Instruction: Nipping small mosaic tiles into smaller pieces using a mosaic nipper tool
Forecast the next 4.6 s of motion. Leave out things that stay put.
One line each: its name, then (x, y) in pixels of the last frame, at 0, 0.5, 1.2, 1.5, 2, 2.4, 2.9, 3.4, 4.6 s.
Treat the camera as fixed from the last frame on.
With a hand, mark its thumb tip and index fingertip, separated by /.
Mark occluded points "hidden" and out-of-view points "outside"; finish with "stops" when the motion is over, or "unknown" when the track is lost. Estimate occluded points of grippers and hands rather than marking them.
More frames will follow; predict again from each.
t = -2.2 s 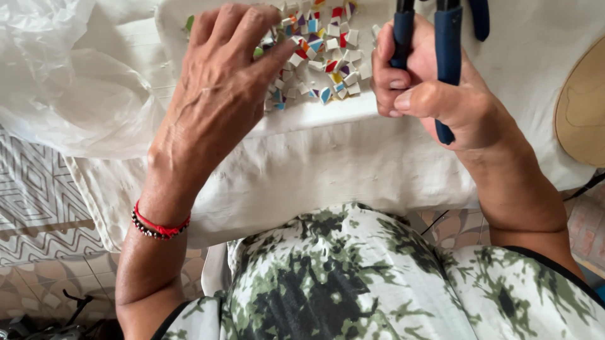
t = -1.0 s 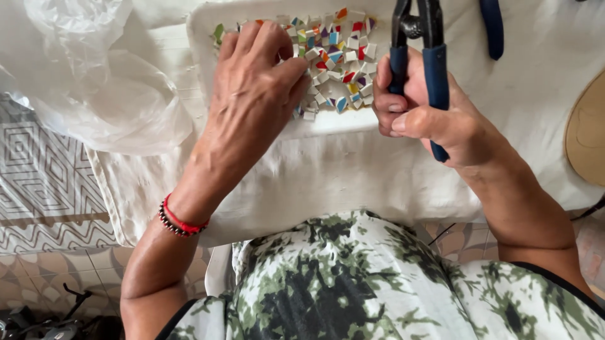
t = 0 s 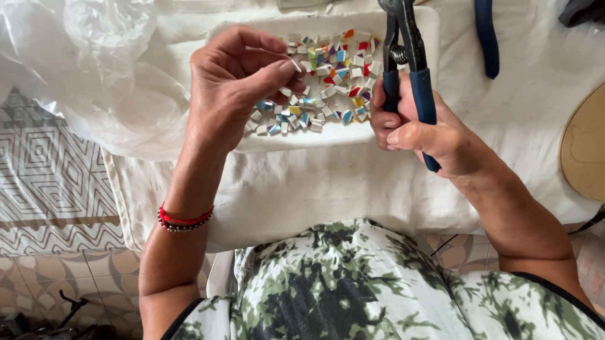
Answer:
blue-handled wheeled mosaic nipper: (403, 57) (406, 55) (417, 49) (413, 52) (408, 56) (375, 83) (356, 106) (354, 104) (354, 113)
small light blue tile piece: (341, 56) (341, 56) (341, 56) (341, 56) (347, 53) (310, 37) (310, 43) (307, 51) (310, 55)
left hand: (296, 65)/(283, 54) (279, 57)/(285, 38) (316, 81)/(333, 62) (326, 68)/(334, 68) (346, 74)/(342, 77) (306, 50)/(305, 28) (311, 53)/(305, 43) (310, 56)/(308, 46) (317, 67)/(311, 43)
right hand: (398, 139)/(378, 107) (400, 137)/(382, 107) (406, 136)/(387, 102) (406, 138)/(389, 105) (401, 145)/(382, 110) (383, 163)/(362, 137) (368, 181)/(352, 159) stops

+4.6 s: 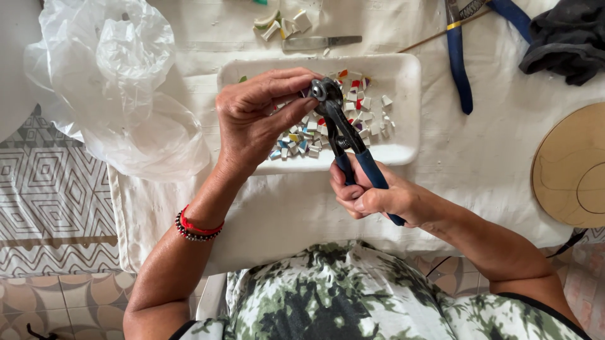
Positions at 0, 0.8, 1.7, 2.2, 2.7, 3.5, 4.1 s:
blue-handled wheeled mosaic nipper: (347, 142) (343, 146) (345, 146) (345, 144) (359, 136) (362, 130) (364, 129)
left hand: (315, 103)/(311, 83) (317, 105)/(311, 83) (315, 103)/(310, 84) (312, 99)/(310, 79) (237, 78)/(250, 90) (316, 147)/(304, 109) (334, 162)/(311, 120)
right hand: (358, 206)/(344, 186) (348, 212)/(338, 189) (351, 209)/(346, 190) (352, 209)/(341, 189) (359, 204)/(351, 182) (361, 197)/(350, 176) (361, 196)/(350, 174)

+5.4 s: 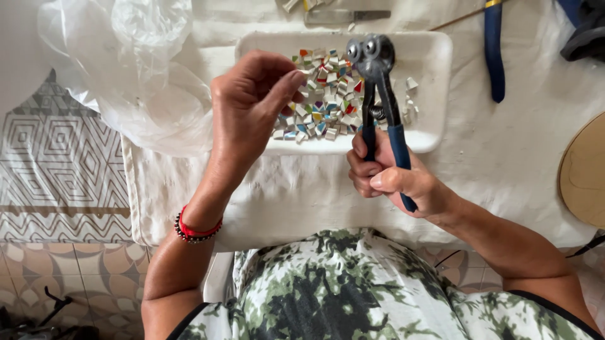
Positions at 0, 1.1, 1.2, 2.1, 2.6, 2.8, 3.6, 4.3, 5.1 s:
blue-handled wheeled mosaic nipper: (382, 112) (354, 139) (354, 139) (351, 139) (352, 142) (351, 141) (352, 145) (356, 139) (352, 138)
small green tile piece: (303, 74) (310, 85) (311, 86) (314, 90) (314, 91) (313, 90) (316, 93) (278, 69) (300, 75)
left hand: (301, 74)/(295, 76) (311, 93)/(308, 77) (312, 92)/(309, 79) (315, 94)/(314, 83) (313, 106)/(310, 88) (313, 102)/(310, 85) (315, 104)/(312, 90) (275, 71)/(285, 58) (302, 88)/(296, 62)
right hand: (378, 183)/(368, 160) (363, 206)/(343, 184) (363, 206)/(339, 182) (368, 205)/(342, 182) (373, 210)/(338, 187) (371, 208)/(334, 186) (367, 211)/(349, 189) (370, 209)/(336, 182) (365, 208)/(337, 183)

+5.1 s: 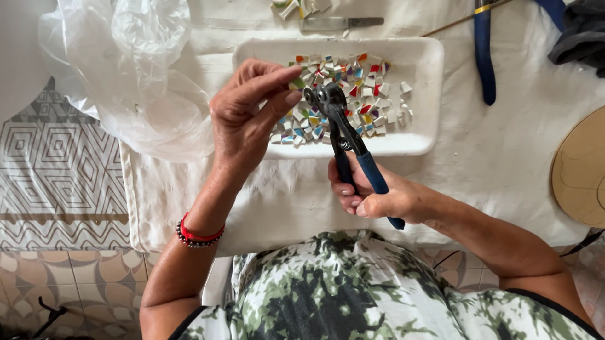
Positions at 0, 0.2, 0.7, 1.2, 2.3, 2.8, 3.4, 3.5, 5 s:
blue-handled wheeled mosaic nipper: (349, 144) (345, 146) (345, 146) (347, 147) (344, 147) (350, 146) (358, 139) (360, 137) (345, 147)
small green tile piece: (297, 83) (305, 89) (308, 96) (309, 98) (310, 97) (309, 97) (294, 82) (295, 81) (308, 99)
left hand: (299, 95)/(293, 70) (309, 102)/(309, 80) (312, 106)/(312, 85) (313, 111)/(310, 90) (314, 107)/(310, 91) (311, 106)/(312, 86) (292, 92)/(295, 69) (291, 92)/(293, 64) (308, 101)/(309, 95)
right hand: (363, 212)/(335, 187) (361, 213)/(333, 187) (359, 211)/(336, 189) (363, 212)/(339, 190) (344, 208)/(347, 191) (359, 212)/(348, 192) (364, 209)/(352, 187) (364, 206)/(353, 185) (358, 214)/(324, 185)

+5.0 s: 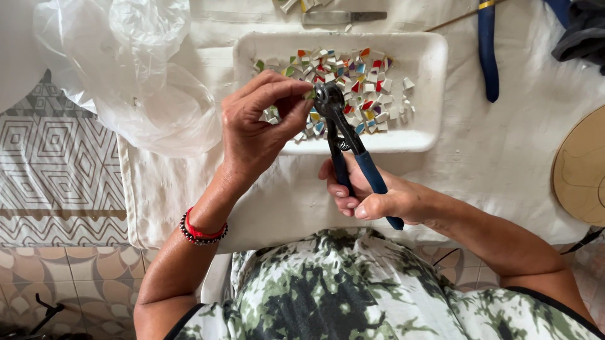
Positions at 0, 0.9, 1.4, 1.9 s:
left hand: (311, 96)/(311, 90) (311, 97)/(312, 90) (318, 113)/(315, 97) (317, 112)/(314, 98)
right hand: (360, 211)/(325, 182) (363, 210)/(336, 187) (371, 215)/(337, 195) (370, 215)/(334, 195)

